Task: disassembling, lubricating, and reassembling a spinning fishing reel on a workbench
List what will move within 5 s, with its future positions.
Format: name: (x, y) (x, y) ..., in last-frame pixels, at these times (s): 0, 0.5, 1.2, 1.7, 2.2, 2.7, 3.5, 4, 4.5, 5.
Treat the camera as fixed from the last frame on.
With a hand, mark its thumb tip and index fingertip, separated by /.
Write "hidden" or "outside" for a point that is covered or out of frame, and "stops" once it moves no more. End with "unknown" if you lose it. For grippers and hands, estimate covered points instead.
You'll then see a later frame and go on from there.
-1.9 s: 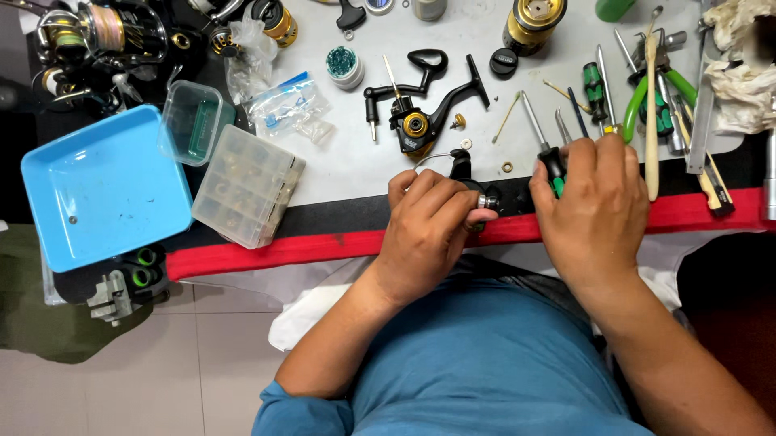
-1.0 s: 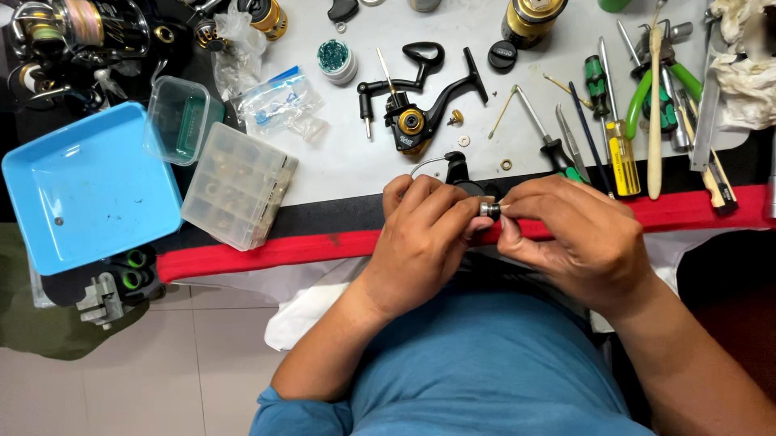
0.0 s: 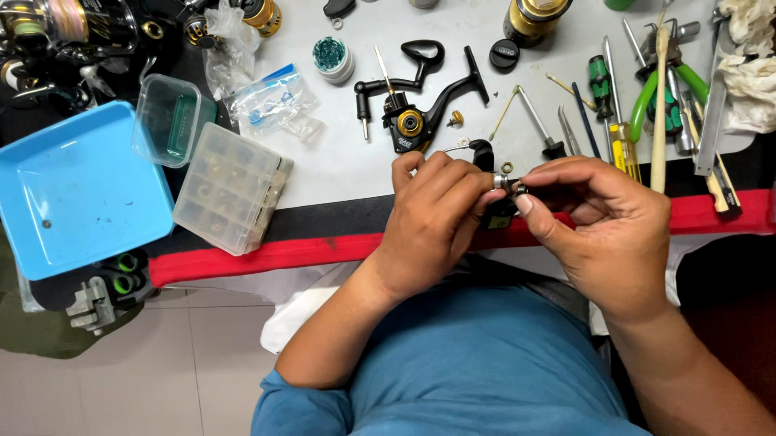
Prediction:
black reel rotor with wire bail: (483, 176) (473, 172) (471, 171) (480, 185) (478, 184) (463, 177) (471, 177) (456, 183) (471, 194) (486, 206)
small black roller cap with screw: (519, 190) (512, 184) (527, 180) (542, 202) hidden hidden hidden hidden hidden hidden
small silver line roller: (500, 182) (496, 178) (503, 175) (515, 208) (526, 217) (513, 208) hidden hidden hidden hidden
left hand: (497, 192)/(491, 193) (495, 188)/(486, 185) (502, 186)/(489, 188) (519, 222)/(498, 209) (511, 207)/(501, 234) (493, 207)/(492, 228) (498, 221)/(499, 226) (486, 220)/(494, 229) (485, 214)/(488, 219) (484, 220)/(488, 218)
right hand: (521, 199)/(532, 177) (512, 193)/(520, 171) (529, 186)/(539, 167) (544, 208)/(553, 189) (540, 224)/(547, 210) (529, 207)/(528, 201) (524, 216)/(531, 210) (513, 226)/(513, 203) (513, 235)/(508, 212) (522, 231)/(510, 199)

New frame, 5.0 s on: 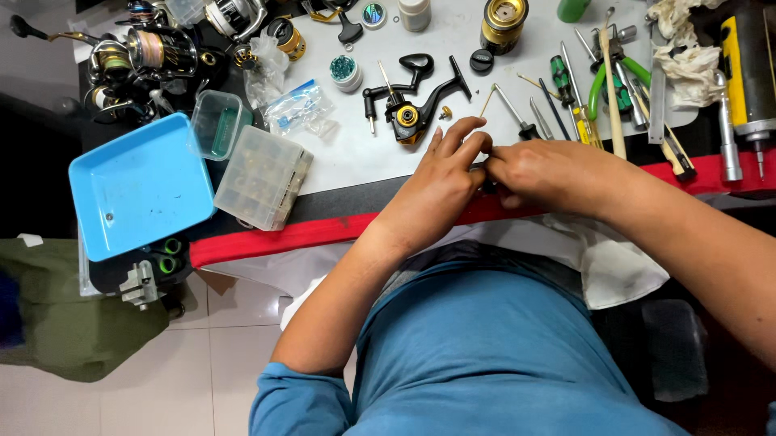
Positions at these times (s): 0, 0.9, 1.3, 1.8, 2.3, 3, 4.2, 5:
black reel rotor with wire bail: (478, 178) (469, 176) (469, 176) (445, 160) (448, 152) (448, 149) (448, 150) (452, 159)
left hand: (475, 184)/(478, 181) (478, 179)/(465, 169) (476, 177)/(463, 169) (466, 179)/(456, 168) (467, 186)/(463, 169) (467, 179)/(475, 166) (461, 175)/(476, 165) (473, 190)/(493, 182)
right hand: (513, 203)/(499, 176) (494, 182)/(492, 167) (488, 179)/(493, 169) (490, 169)/(491, 156) (486, 182)/(495, 163) (486, 175)/(493, 166) (483, 166)/(490, 173) (538, 158)/(539, 150)

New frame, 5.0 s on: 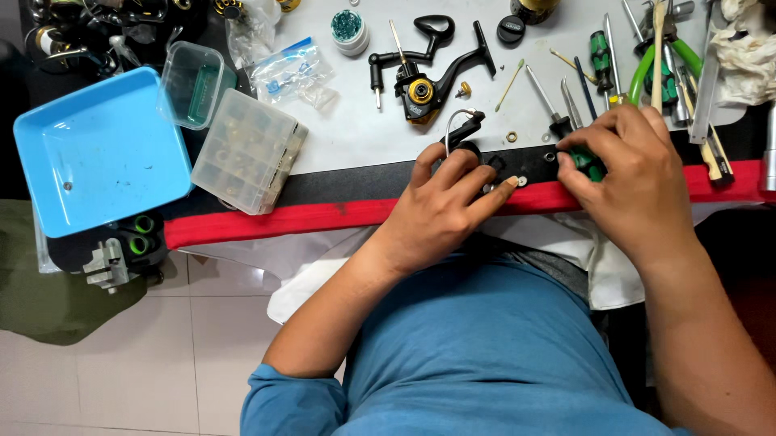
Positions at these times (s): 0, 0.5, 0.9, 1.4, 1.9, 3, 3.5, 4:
small silver line roller: hidden hidden hidden hidden hidden (539, 169) (519, 180) (496, 174)
left hand: (489, 187)/(513, 181) (492, 192)/(512, 187) (490, 187)/(508, 168) (486, 183)/(481, 173) (493, 183)/(492, 176) (470, 183)/(471, 192) (470, 185)/(471, 193) (469, 181)/(476, 189)
right hand: (562, 154)/(565, 145) (535, 188)/(531, 167) (514, 189)/(520, 167) (509, 178)/(515, 156) (496, 194)/(506, 177) (539, 174)/(540, 155) (525, 181)/(515, 164) (496, 183)/(506, 179)

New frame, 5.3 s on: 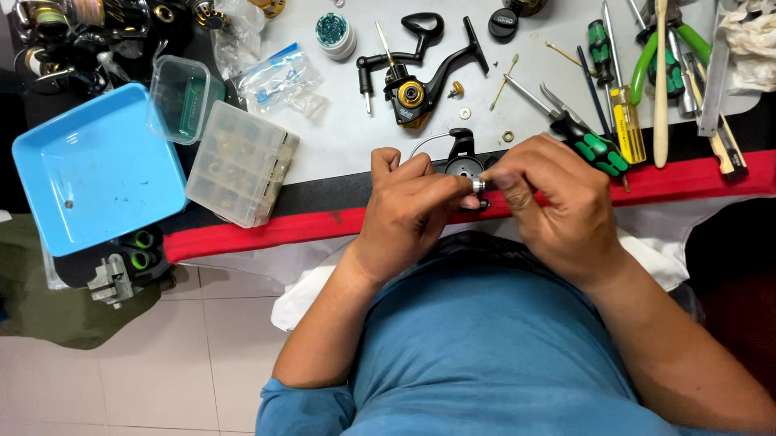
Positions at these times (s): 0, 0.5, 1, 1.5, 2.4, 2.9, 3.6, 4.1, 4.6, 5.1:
black reel rotor with wire bail: (463, 166) (462, 168) (457, 168) (458, 168) (460, 169) (457, 169) (460, 170) (457, 170) (457, 160) (443, 175)
green and black Phillips screwdriver: (559, 121) (559, 121) (559, 121) (559, 121) (559, 121) (559, 121) (559, 121) (558, 120) (581, 190) (545, 243)
small black roller cap with screw: hidden hidden hidden (489, 200) (497, 193) (494, 193) (491, 206) (472, 205) (465, 186) (454, 200)
small silver line roller: (478, 184) (480, 185) (482, 183) (479, 185) (483, 194) (479, 194) (479, 207) (465, 203) (457, 184) hidden
left hand: (453, 188)/(472, 194) (451, 189)/(471, 189) (462, 190)/(472, 189) (462, 195)/(471, 192) (468, 203)/(477, 195) (459, 197)/(471, 189) (485, 211)/(483, 181) (476, 207)/(466, 194) (472, 194)/(460, 178) (464, 211)/(448, 195)
right hand: (500, 172)/(488, 178) (492, 184)/(496, 181) (508, 183)/(503, 172) (483, 210)/(499, 192) (493, 203)/(507, 187) (493, 207)/(503, 187) (497, 215)/(501, 208) (565, 144)/(583, 120) (584, 223)/(598, 185) (552, 265)/(561, 246)

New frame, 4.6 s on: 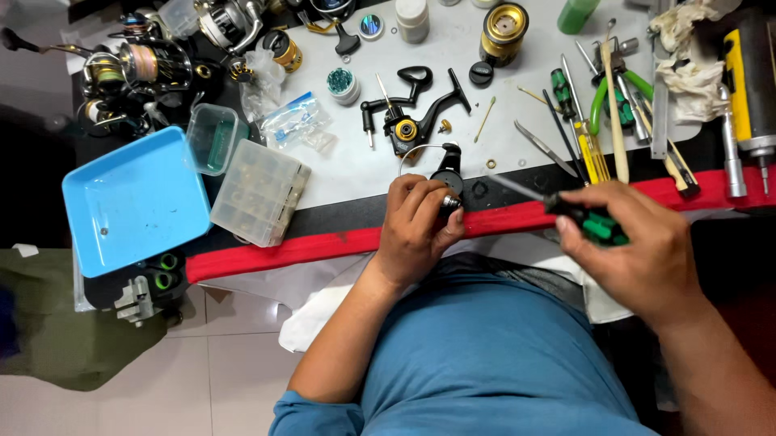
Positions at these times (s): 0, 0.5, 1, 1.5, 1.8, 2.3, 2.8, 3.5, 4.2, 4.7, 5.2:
black reel rotor with wire bail: (446, 180) (435, 193) (432, 196) (436, 193) (435, 194) (436, 194) (444, 191) (447, 189) (450, 185) stops
green and black Phillips screwdriver: (553, 203) (524, 252) (517, 249) (520, 251) (523, 252) (518, 247) (524, 249) (521, 251) (525, 251) (527, 245) (531, 241)
small black roller cap with screw: (455, 202) (445, 214) (441, 213) (448, 215) (448, 216) (449, 216) (454, 217) (456, 217) (460, 213) (457, 209) (461, 206)
left hand: (460, 209)/(450, 196) (454, 223)/(440, 210) (451, 224)/(439, 207) (454, 221)/(443, 206) (454, 223)/(444, 207) (454, 222)/(445, 207) (459, 223)/(449, 206) (459, 222)/(452, 206) (463, 221)/(455, 203) (462, 217)/(455, 200) (465, 211)/(456, 199)
right hand: (557, 230)/(566, 198) (532, 268)/(537, 249) (529, 264)/(529, 239) (510, 275)/(528, 229) (513, 268)/(525, 221) (521, 259)/(514, 237) (515, 263)/(538, 248) (520, 260)/(521, 237) (524, 266)/(539, 247) (527, 265)/(539, 241) (530, 265)/(541, 233)

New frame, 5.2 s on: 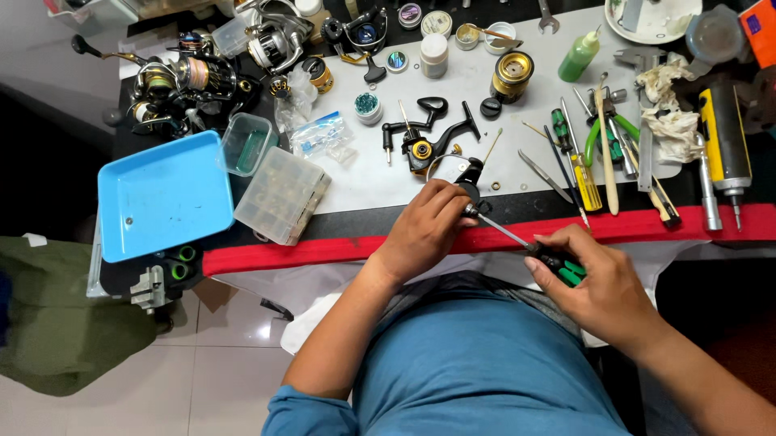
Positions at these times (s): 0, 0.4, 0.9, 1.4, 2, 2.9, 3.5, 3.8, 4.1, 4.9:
black reel rotor with wire bail: (466, 189) (463, 189) (462, 189) (462, 186) (453, 65) (442, 55) (443, 66) (437, 61) (440, 59) (429, 53)
green and black Phillips screwdriver: (533, 249) (536, 248) (537, 245) (539, 240) (556, 97) (508, 43) (510, 36) (517, 43) (525, 54) (520, 42)
small black roller cap with screw: (473, 212) (474, 210) (475, 210) (475, 205) (487, 76) (470, 50) (472, 51) (471, 47) (482, 46) (474, 44)
small silver line roller: hidden hidden hidden hidden (479, 75) (463, 51) (466, 53) (466, 49) (476, 49) (468, 47)
left hand: (476, 217)/(468, 206) (478, 216)/(469, 206) (477, 214)/(467, 205) (478, 212)/(467, 202) (492, 90)/(470, 83) (472, 54)/(453, 46) (473, 57)/(451, 50) (465, 46)/(446, 55) (468, 38)/(460, 51) (460, 31)/(447, 53)
right hand: (531, 273)/(542, 244) (534, 264)/(546, 247) (537, 264)/(546, 245) (537, 259)/(548, 243) (552, 112)/(553, 97) (478, 63)/(475, 58) (477, 71)/(483, 54) (475, 68)/(482, 48) (486, 67)/(494, 49) (478, 66)/(487, 52)

